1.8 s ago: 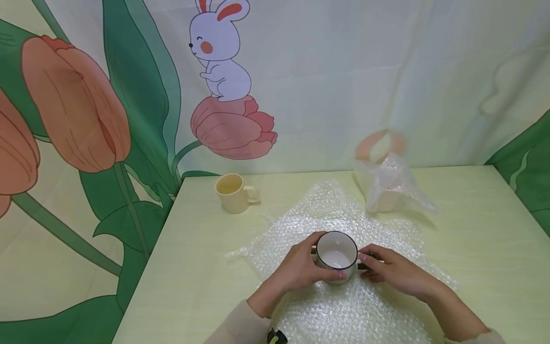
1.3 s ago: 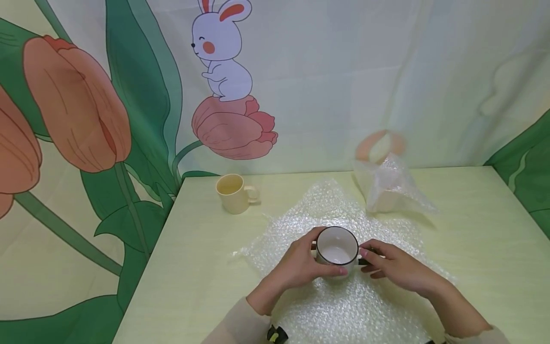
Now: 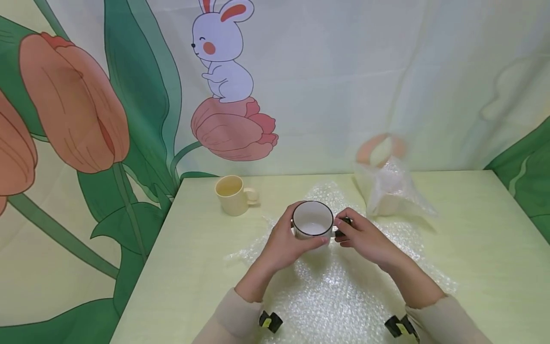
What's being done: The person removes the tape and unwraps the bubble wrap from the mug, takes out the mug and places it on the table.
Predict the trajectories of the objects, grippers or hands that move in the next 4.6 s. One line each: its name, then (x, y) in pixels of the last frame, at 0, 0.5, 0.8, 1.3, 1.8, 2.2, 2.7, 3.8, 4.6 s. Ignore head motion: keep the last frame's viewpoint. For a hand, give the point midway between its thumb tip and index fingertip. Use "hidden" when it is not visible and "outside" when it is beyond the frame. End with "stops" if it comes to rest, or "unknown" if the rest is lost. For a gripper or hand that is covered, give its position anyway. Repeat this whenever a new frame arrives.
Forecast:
white mug with black rim and handle: (313, 224) (302, 209) (295, 201) (287, 188) (283, 184) (282, 184) stops
left hand: (307, 215) (297, 201) (290, 195) (282, 183) (278, 179) (276, 179) (275, 183) (271, 180) (276, 178)
right hand: (321, 217) (314, 203) (308, 195) (305, 184) (299, 182) stops

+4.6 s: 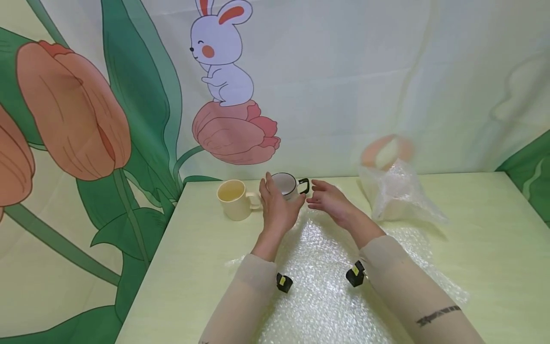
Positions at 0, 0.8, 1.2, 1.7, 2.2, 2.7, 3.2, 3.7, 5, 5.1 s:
bubble-wrapped pale pink mug: (397, 192) (397, 192) (397, 192) (397, 192) (394, 189) (395, 186) (395, 186) (395, 186) (394, 179) (392, 179)
left hand: (278, 181) (298, 174) (317, 177) (347, 183) (359, 183) stops
right hand: (303, 187) (320, 181) (339, 175) (371, 168) (388, 170) (393, 179) (393, 182) (393, 181) (395, 169) (393, 170)

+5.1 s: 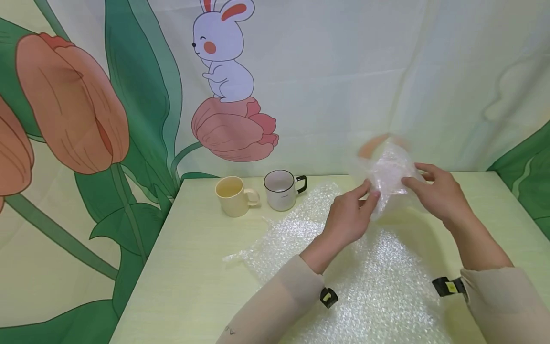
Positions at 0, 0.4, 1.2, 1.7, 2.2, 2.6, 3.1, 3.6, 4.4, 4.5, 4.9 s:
bubble-wrapped pale pink mug: (389, 175) (381, 188) (361, 217) (347, 232) (341, 245) (339, 248) (341, 248) (344, 249) (349, 249) stops
left hand: (358, 183) (349, 197) (332, 222) (317, 232) (311, 245) (311, 249) (312, 247) (318, 245) (324, 240) (326, 240) (333, 239)
right hand: (389, 169) (377, 179) (359, 207) (347, 224) (340, 239) stops

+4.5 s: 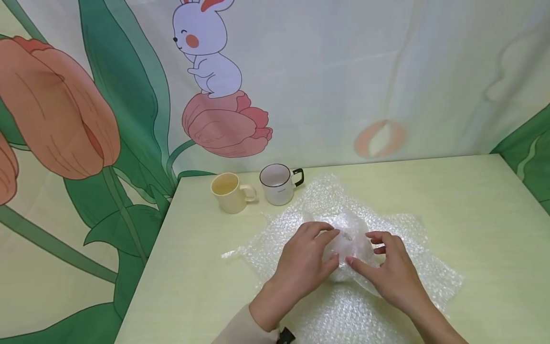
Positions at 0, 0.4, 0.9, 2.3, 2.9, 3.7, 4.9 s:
left hand: (324, 235) (331, 234) (334, 240) (334, 240) (334, 234) (333, 228) (305, 223)

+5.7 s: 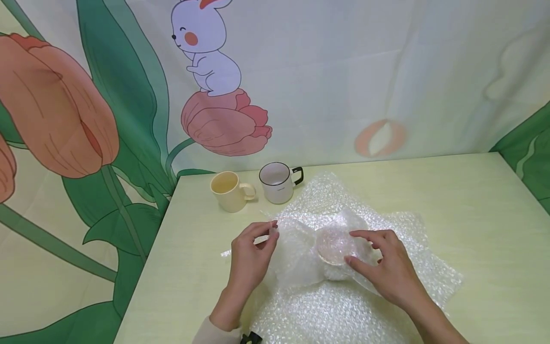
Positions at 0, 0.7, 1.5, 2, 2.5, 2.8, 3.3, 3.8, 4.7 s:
left hand: (272, 222) (249, 226) (247, 220) (297, 225) (321, 234) stops

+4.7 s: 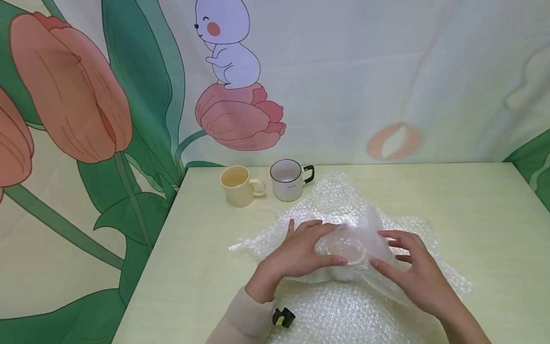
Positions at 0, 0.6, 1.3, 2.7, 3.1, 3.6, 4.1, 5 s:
right hand: (356, 238) (373, 235) (391, 229) (409, 231) (422, 225) (376, 241) (366, 247) (373, 246)

